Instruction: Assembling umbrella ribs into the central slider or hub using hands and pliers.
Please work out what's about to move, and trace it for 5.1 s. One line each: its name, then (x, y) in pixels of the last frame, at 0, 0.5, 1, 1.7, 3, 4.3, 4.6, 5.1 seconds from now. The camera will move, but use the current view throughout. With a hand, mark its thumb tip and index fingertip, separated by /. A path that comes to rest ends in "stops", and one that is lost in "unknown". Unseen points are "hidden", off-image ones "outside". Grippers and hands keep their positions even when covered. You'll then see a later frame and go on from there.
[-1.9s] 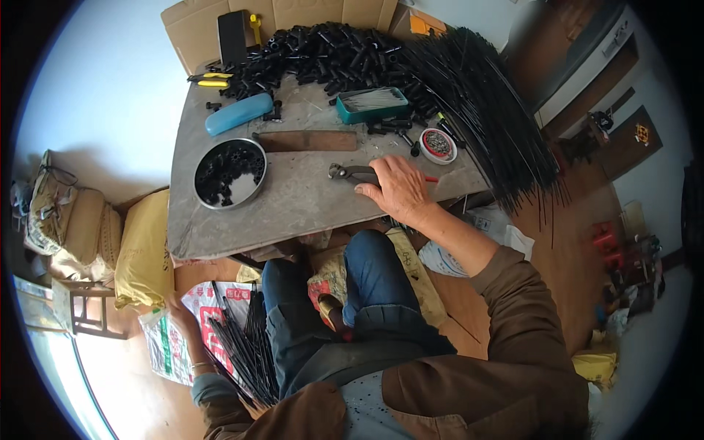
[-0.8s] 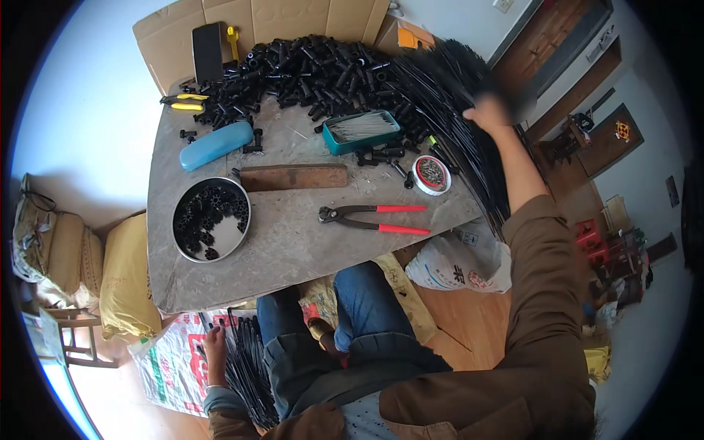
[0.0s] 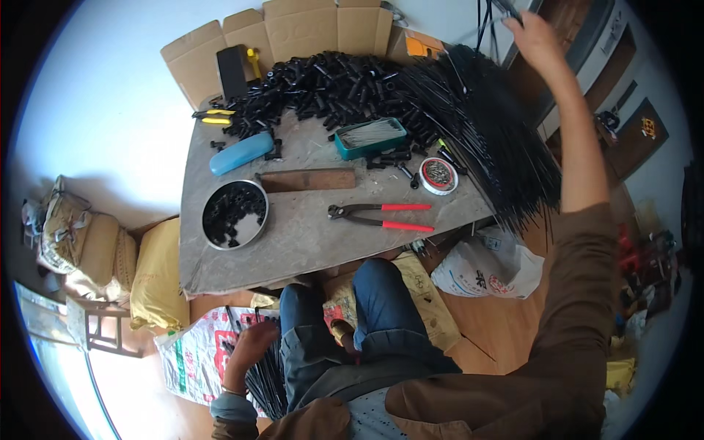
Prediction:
bundle of black umbrella ribs: (506, 13) (265, 149) (279, 107) (299, 162) (282, 211) (310, 216) stops
thin metal wire: hidden hidden hidden hidden hidden hidden (362, 129) (333, 177)
left hand: (275, 334)/(276, 327) (320, 120)/(352, 138) (318, 84)/(283, 93) (264, 64)/(296, 70) (298, 227)/(323, 210) (320, 198)/(327, 181) stops
right hand: (500, 22)/(508, 30) (350, 201)/(351, 180) (268, 178)/(274, 188) (305, 246)/(305, 250) (304, 189)/(291, 167) (362, 141)/(361, 137) (372, 130)/(375, 129) (348, 165)/(347, 159)

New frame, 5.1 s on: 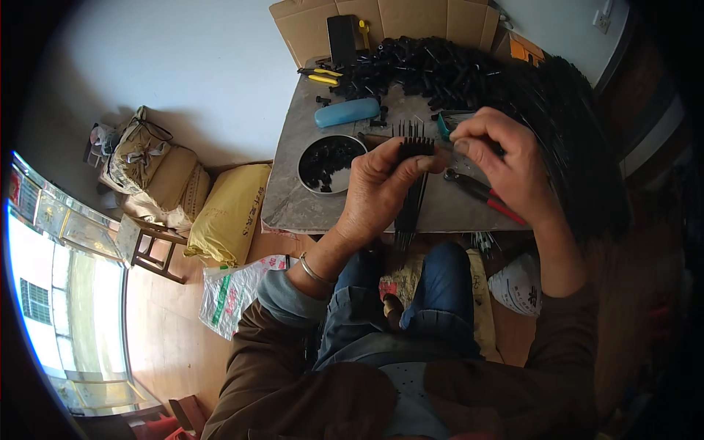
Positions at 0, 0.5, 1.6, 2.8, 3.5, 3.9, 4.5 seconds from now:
bundle of black umbrella ribs: (414, 178) (418, 177) (419, 184) (420, 191) (417, 192) (417, 205) (418, 205)
left hand: (429, 162)/(435, 149) (431, 163)/(440, 150) (437, 178)/(435, 157) (437, 183)/(430, 162) (445, 216)/(448, 192) (428, 237)/(429, 185) (422, 242)/(414, 182)
right hand: (463, 139)/(463, 133) (457, 150)/(459, 143) (440, 157)/(450, 144) (435, 158)/(447, 146) (407, 157)/(427, 151) (410, 132)/(420, 119) (482, 117)/(486, 117)

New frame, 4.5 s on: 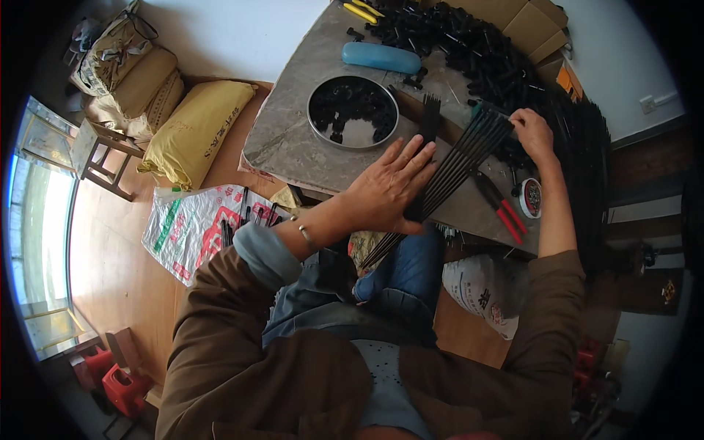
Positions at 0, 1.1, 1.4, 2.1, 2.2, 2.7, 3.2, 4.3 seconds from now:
bundle of black umbrella ribs: (431, 189) hidden hidden (422, 202) hidden hidden hidden (422, 201)
thin metal wire: (504, 115) (443, 105) (442, 107) (442, 106) (442, 106) (441, 104) (444, 105) (450, 96)
right hand: (512, 123)/(514, 123) (453, 112)/(452, 106) (453, 112)/(451, 106) (453, 112)/(451, 105) (453, 111)/(451, 105) (457, 108)/(454, 103) (456, 109)/(452, 103) (456, 106)/(454, 97)

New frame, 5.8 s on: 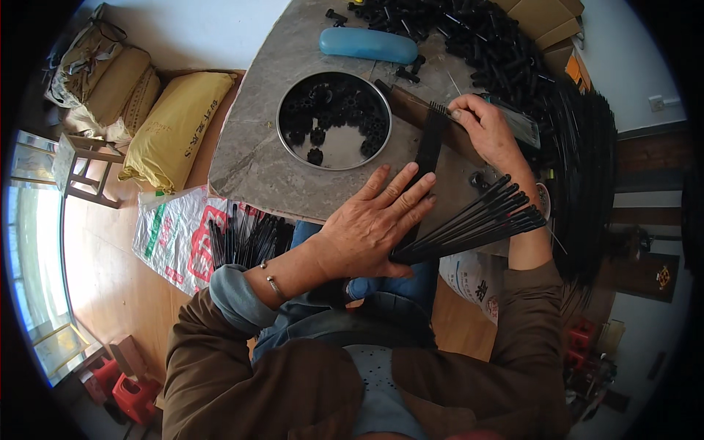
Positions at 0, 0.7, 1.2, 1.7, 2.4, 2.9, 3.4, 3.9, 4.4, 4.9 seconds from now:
thin metal wire: (447, 112) (447, 113) (444, 111) (447, 111) (449, 111) (445, 109) (443, 107) (444, 103) (451, 97) (451, 105)
right hand: (459, 112)/(456, 110) (464, 113)/(461, 111) (458, 111)/(455, 107) (463, 112)/(461, 109) (463, 112)/(461, 109) (458, 110)/(455, 106) (451, 102)/(448, 90) (451, 99)/(450, 87) (463, 99)/(462, 89) (465, 110)/(464, 100)

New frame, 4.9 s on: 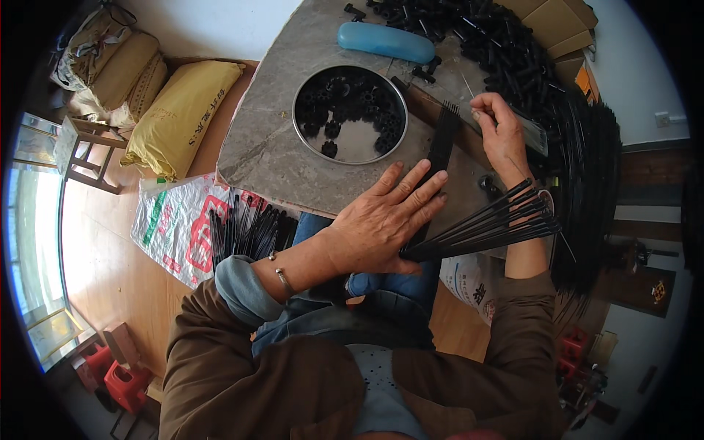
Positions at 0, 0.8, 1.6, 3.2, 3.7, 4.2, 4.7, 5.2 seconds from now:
bundle of black umbrella ribs: hidden (435, 221) (382, 290) (435, 314) (408, 324) (408, 328) (415, 321) (405, 312)
thin metal wire: hidden hidden hidden (423, 286) (408, 274) (419, 280) hidden hidden
thin metal wire: (465, 108) hidden hidden (429, 281) (412, 269) (446, 274) (454, 275) hidden
right hand: (479, 113)/(478, 104) (446, 153)/(434, 132) (401, 310)/(397, 306) (471, 274)/(454, 259) (508, 303)/(508, 274) (475, 273)/(469, 272) (468, 273)/(461, 272) (402, 299)/(392, 284)

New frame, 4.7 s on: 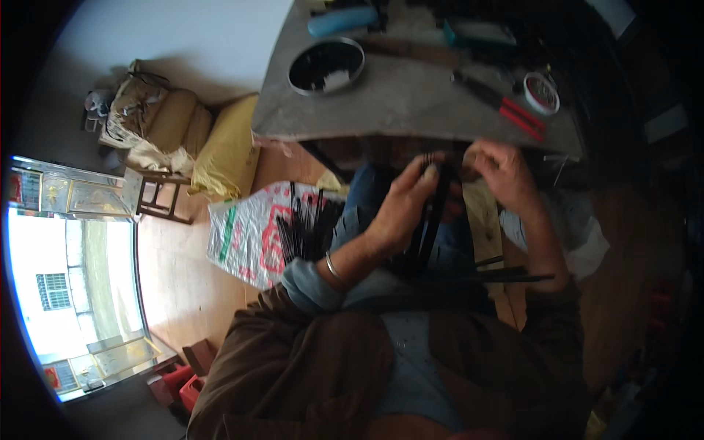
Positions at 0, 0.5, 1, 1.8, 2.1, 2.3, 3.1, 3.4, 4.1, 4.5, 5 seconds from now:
bundle of black umbrella ribs: (429, 214) (423, 215) (447, 199) (452, 203) (452, 200) (438, 209) (407, 229) stops
thin metal wire: (453, 161) hidden hidden hidden hidden hidden (428, 158) stops
black plastic umbrella slider: hidden hidden hidden (431, 15) (440, 31) (402, 97) (369, 147) stops
left hand: (435, 171)/(447, 162) (435, 180)/(442, 163) outside (435, 21)/(427, 13) (455, 19)/(448, 26) (418, 94)/(422, 95) (384, 146)/(388, 137) stops
right hand: (470, 158)/(466, 162) (420, 205)/(408, 196) (446, 192)/(435, 181) (449, 195)/(439, 191) (458, 173)/(441, 171) (444, 177)/(431, 176) (408, 191)/(397, 189) stops

